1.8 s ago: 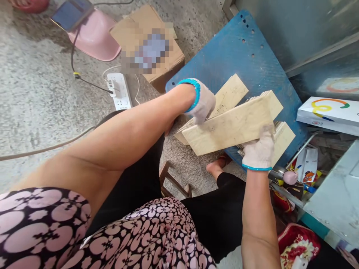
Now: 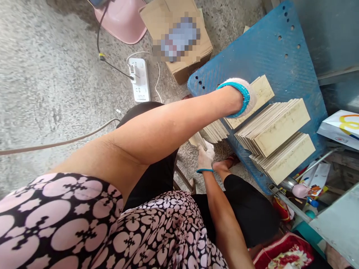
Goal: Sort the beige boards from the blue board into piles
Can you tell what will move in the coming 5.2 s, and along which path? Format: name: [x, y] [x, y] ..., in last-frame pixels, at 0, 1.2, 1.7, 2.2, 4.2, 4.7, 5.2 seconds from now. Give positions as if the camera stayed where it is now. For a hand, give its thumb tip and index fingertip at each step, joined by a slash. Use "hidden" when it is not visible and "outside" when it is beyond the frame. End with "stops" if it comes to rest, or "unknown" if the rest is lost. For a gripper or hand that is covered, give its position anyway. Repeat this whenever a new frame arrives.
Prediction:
left hand: [232, 113]/[239, 113] [240, 117]/[250, 117] [246, 142]/[248, 137] [194, 168]/[197, 166] [213, 170]/[215, 166] [221, 174]/[218, 176] [223, 168]/[217, 171]
right hand: [199, 146]/[200, 139] [244, 139]/[245, 135] [213, 170]/[214, 161] unknown

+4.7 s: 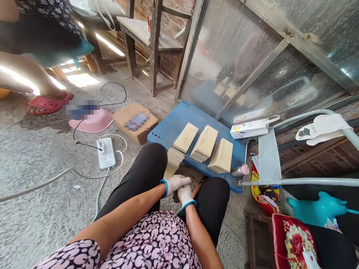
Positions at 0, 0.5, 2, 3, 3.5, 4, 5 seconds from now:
left hand: [189, 181]/[189, 185] [189, 176]/[187, 182] [184, 158]/[189, 165] [185, 155]/[200, 162] [184, 155]/[189, 164] [186, 159]/[191, 164] [197, 192]/[188, 197]

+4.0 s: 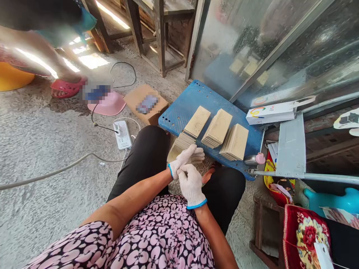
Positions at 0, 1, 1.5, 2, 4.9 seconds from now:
left hand: [196, 145]/[201, 151] [207, 180]/[198, 183] [207, 190]/[200, 191] [202, 168]/[200, 169] [189, 126]/[185, 128]
right hand: [180, 171]/[180, 174] [216, 150]/[209, 153] [198, 149]/[198, 148] [198, 149]/[195, 149] [205, 127]/[197, 129]

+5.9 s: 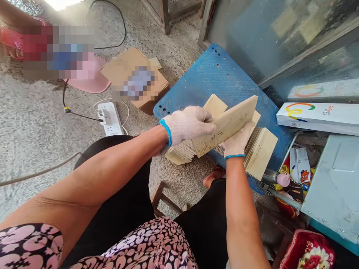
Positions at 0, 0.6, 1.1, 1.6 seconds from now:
beige board: [225, 126] [215, 140] [208, 149] [196, 158]
left hand: [213, 130]/[207, 131] [222, 133]/[224, 127] [217, 149]/[221, 146] [207, 161]/[207, 160]
right hand: [252, 121]/[234, 113] [242, 128]/[228, 124] [232, 148]/[234, 137] [209, 164]/[210, 160]

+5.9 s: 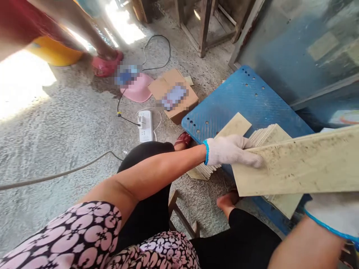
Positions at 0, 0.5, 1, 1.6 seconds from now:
beige board: [300, 163] [285, 179] [230, 178] [196, 176]
left hand: [269, 170]/[262, 168] [252, 176]/[245, 172] unknown

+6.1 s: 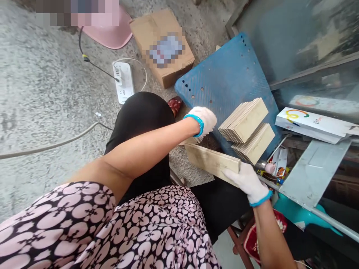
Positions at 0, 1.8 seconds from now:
right hand: [222, 170]/[221, 163] [202, 159]/[203, 153]

